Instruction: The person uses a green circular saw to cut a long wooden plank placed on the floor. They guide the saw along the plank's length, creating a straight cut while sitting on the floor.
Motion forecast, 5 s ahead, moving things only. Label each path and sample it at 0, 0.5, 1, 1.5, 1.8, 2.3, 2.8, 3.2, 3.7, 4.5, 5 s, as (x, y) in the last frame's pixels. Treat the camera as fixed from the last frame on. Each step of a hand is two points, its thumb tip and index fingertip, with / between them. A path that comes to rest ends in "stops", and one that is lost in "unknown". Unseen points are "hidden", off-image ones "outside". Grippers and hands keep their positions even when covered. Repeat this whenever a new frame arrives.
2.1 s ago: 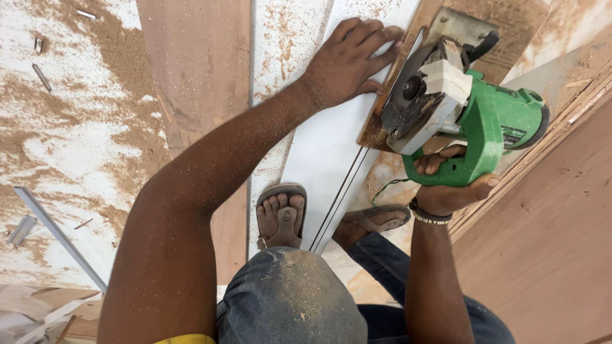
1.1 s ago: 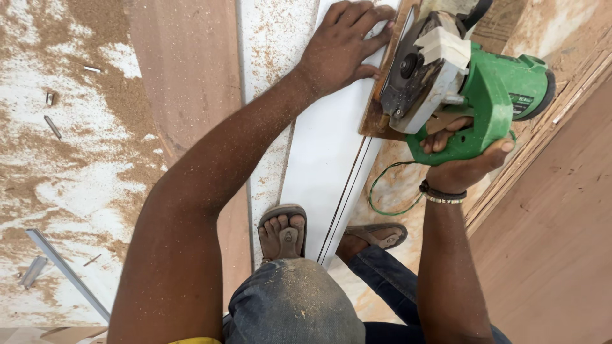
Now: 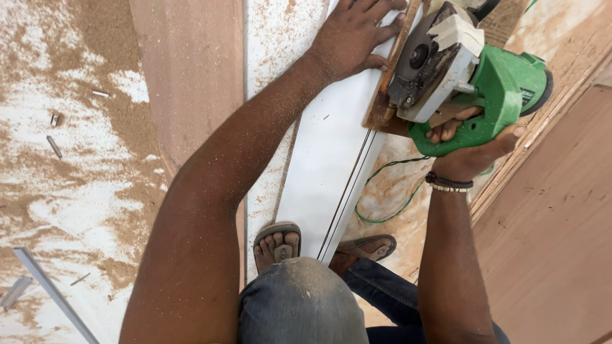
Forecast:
green circular saw: (469, 73) (488, 43) (505, 10) outside outside outside outside outside outside outside outside
left hand: (384, 71)/(398, 21) (394, 45)/outside (403, 20)/outside (409, 3)/outside (407, 2)/outside outside outside outside outside outside outside
right hand: (528, 135)/(465, 120) (556, 99)/(484, 88) (577, 69)/(498, 60) (581, 50)/(505, 45) (580, 50)/(506, 42) (597, 52)/(512, 38) outside outside outside/(533, 6) outside outside

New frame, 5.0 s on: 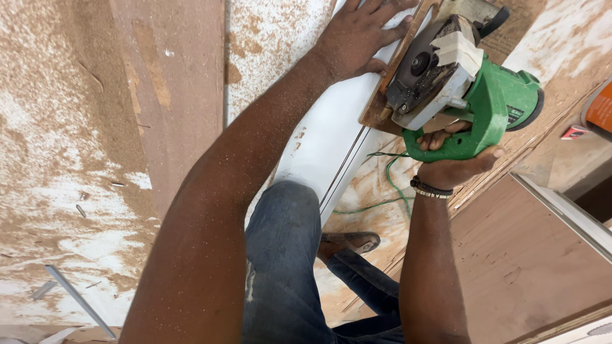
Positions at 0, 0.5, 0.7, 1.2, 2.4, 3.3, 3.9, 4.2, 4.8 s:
green circular saw: (463, 82) (485, 55) (495, 46) (509, 28) outside outside outside outside outside
left hand: (379, 74)/(406, 22) (394, 50)/outside (401, 40)/outside (414, 29)/outside outside outside outside outside outside
right hand: (506, 160)/(452, 135) (528, 140)/(469, 114) (540, 134)/(481, 102) (543, 115)/(483, 86) (589, 79)/(510, 58) outside outside outside outside

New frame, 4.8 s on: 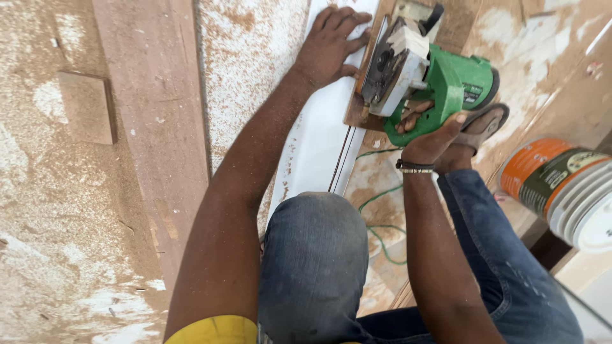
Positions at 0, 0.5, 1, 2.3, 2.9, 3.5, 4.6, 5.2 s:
green circular saw: (423, 75) (434, 51) (441, 28) outside outside outside outside outside
left hand: (356, 76)/(368, 32) (361, 60)/(375, 13) (368, 40)/outside outside outside outside unknown
right hand: (472, 118)/(420, 110) (497, 99)/(434, 92) (490, 81)/(443, 71) (541, 3)/(474, 6) outside outside outside outside

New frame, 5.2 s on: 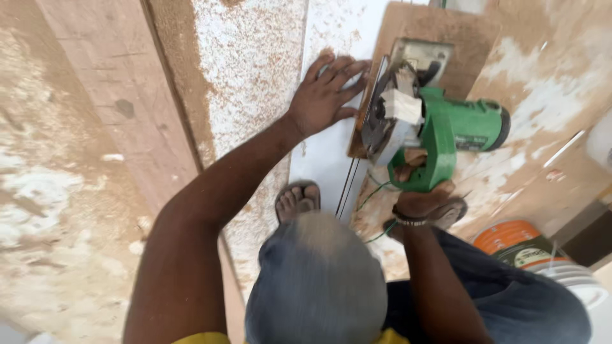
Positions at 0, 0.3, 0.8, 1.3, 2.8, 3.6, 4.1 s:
green circular saw: (425, 118) (424, 114) (437, 87) (450, 52) outside outside outside
left hand: (354, 118)/(363, 81) (353, 114)/(361, 71) (361, 91)/(370, 44) (371, 60)/(380, 6) outside outside outside
right hand: (457, 197)/(422, 160) (462, 184)/(420, 158) (489, 160)/(437, 133) (510, 124)/(448, 104) outside/(496, 4) outside outside

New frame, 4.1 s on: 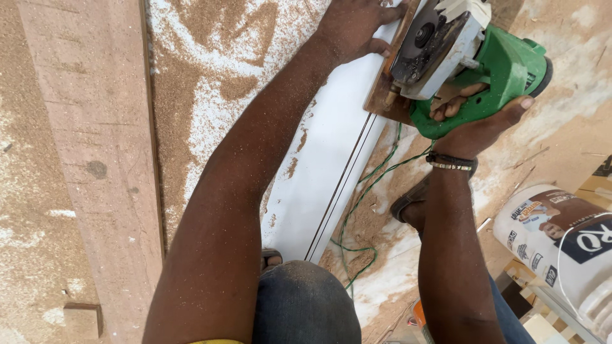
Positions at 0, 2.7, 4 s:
green circular saw: (469, 57) outside outside
left hand: (386, 56)/(401, 7) outside outside
right hand: (535, 105)/(469, 96) outside outside

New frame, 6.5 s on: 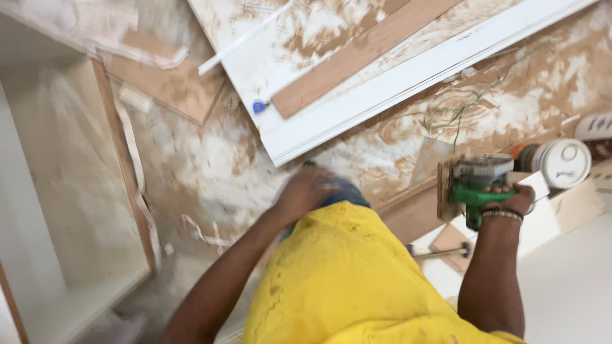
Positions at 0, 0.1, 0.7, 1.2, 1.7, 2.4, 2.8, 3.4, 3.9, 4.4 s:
green circular saw: (478, 187) (465, 198) (364, 187) (273, 180) (273, 168) (265, 167) (267, 165) (271, 165) (274, 162) (278, 160)
left hand: (328, 193)/(331, 185) (264, 185)/(250, 178) (192, 102)/(190, 98) (198, 137)/(198, 130) (253, 142)/(270, 132) (261, 148)/(279, 141) (264, 151)/(279, 143) stops
right hand: (520, 180)/(514, 186) (503, 197)/(497, 204) (391, 198)/(375, 190) (291, 193)/(278, 185) (271, 183)/(265, 177) (256, 181)/(255, 176) (259, 179)/(256, 175) (264, 180)/(260, 175) (268, 178)/(264, 173) (273, 176)/(269, 170)

